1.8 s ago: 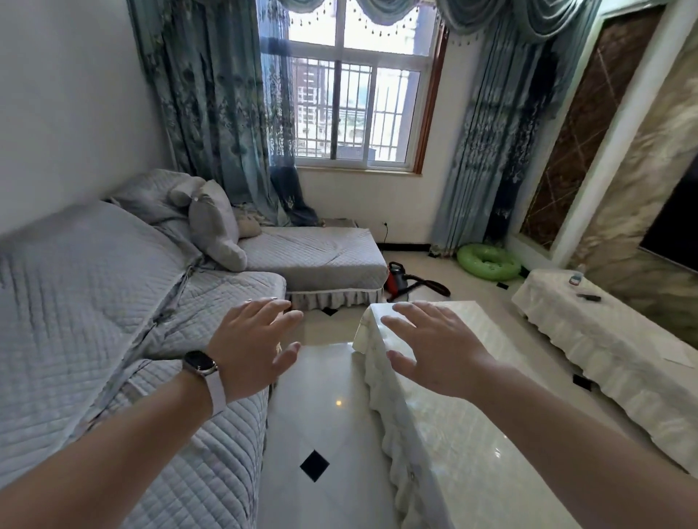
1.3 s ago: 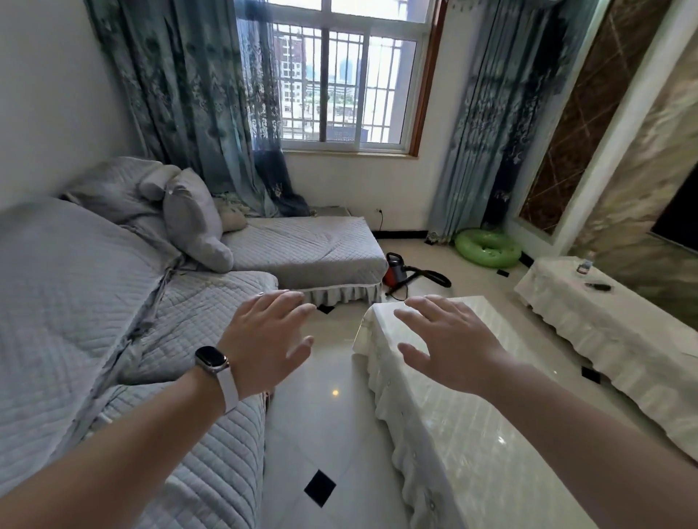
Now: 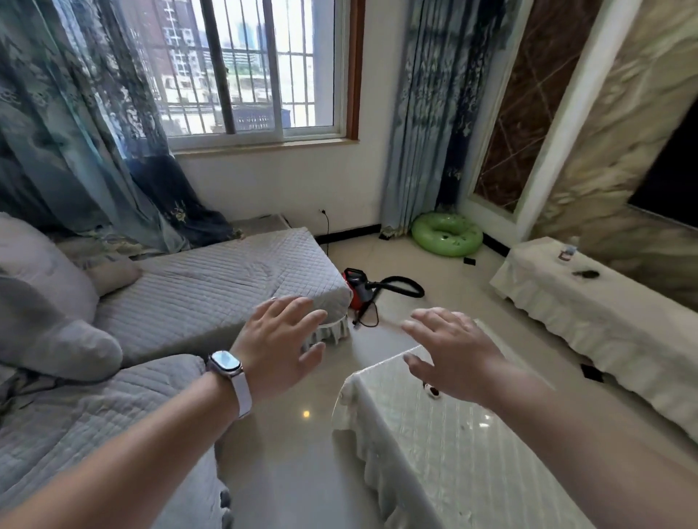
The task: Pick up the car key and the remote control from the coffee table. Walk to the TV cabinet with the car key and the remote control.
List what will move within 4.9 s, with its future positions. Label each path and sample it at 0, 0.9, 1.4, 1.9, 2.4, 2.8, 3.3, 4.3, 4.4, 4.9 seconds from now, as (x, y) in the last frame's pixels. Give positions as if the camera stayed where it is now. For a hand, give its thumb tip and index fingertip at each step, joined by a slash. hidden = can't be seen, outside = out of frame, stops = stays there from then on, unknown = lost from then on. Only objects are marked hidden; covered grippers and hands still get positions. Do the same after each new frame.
black and white oval key fob with keys: (432, 390) (432, 390) (432, 390) (432, 390) (432, 390) (434, 391) (436, 378) (497, 294) (509, 299) (581, 409)
small white remote on a key ring: hidden hidden (486, 401) (486, 401) (486, 401) (477, 404) (463, 397) (517, 294) (526, 299) (588, 461)
left hand: (320, 347)/(317, 318) (413, 287)/(417, 277) (461, 299)/(463, 295) (446, 360)/(450, 358) (432, 390)/(435, 383) (431, 390)/(432, 387) (438, 380)/(437, 379) (498, 299)/(499, 297) (509, 304)/(509, 303) (583, 416)/(565, 412)
right hand: (409, 359)/(409, 330) (465, 312)/(472, 305) (500, 330)/(506, 324) (479, 386)/(486, 384) (478, 406)/(486, 399) (478, 406)/(483, 408) (467, 403)/(467, 403) (523, 295)/(522, 295) (532, 302)/(532, 301) (605, 472)/(606, 468)

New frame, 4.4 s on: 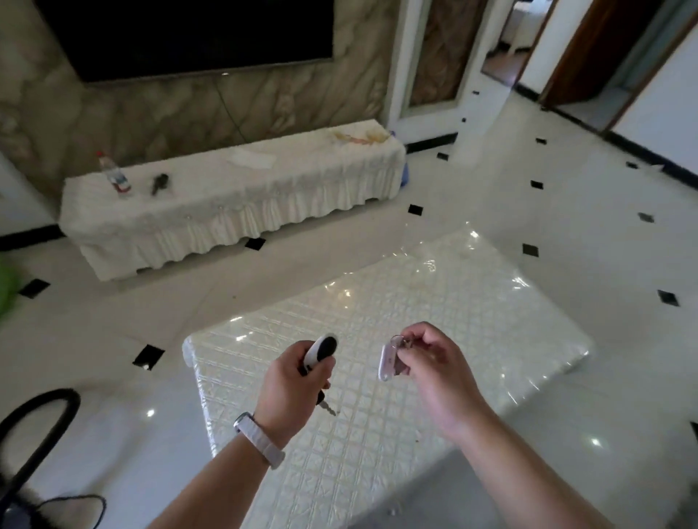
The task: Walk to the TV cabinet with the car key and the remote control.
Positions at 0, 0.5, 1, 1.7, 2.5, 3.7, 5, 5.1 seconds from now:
black and white oval key fob with keys: (320, 356) (604, 389) outside outside outside outside (601, 40) (587, 40)
small white remote on a key ring: (389, 358) outside outside outside outside outside (616, 43) (602, 44)
left hand: (329, 360)/(329, 361) (605, 390)/(590, 404) outside outside outside outside (598, 44)/(597, 48) (584, 45)/(584, 48)
right hand: (399, 351)/(396, 351) outside outside outside outside outside (613, 42)/(618, 37) (599, 43)/(604, 38)

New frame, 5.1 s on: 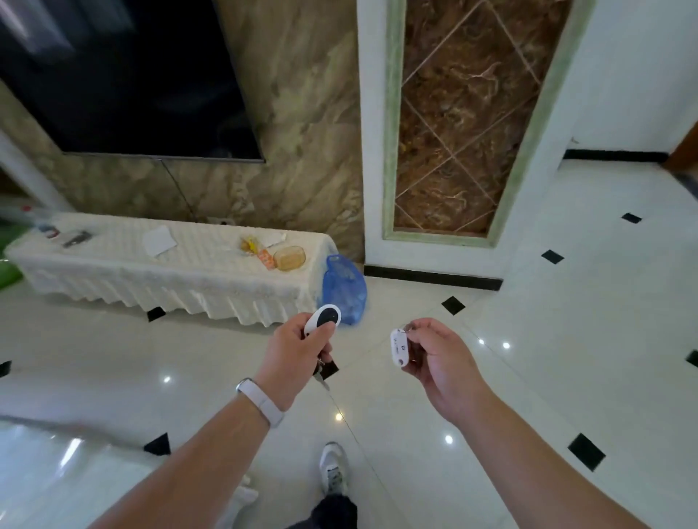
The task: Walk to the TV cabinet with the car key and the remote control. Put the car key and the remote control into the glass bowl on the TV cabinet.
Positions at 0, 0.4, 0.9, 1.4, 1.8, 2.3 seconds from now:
black and white oval key fob with keys: (322, 324) (263, 235) (222, 202) (225, 175) (243, 176) (268, 231)
small white remote on a key ring: (401, 347) (318, 242) (270, 200) (269, 167) (279, 181) hidden
left hand: (330, 326)/(330, 335) (269, 234)/(270, 240) (227, 200)/(226, 205) (229, 176)/(230, 178) (247, 175)/(248, 177) (270, 229)/(270, 234)
right hand: (406, 337)/(403, 335) (324, 235)/(317, 232) (276, 193)/(268, 191) (273, 165)/(266, 160) (277, 177)/(273, 174) (286, 234)/(284, 233)

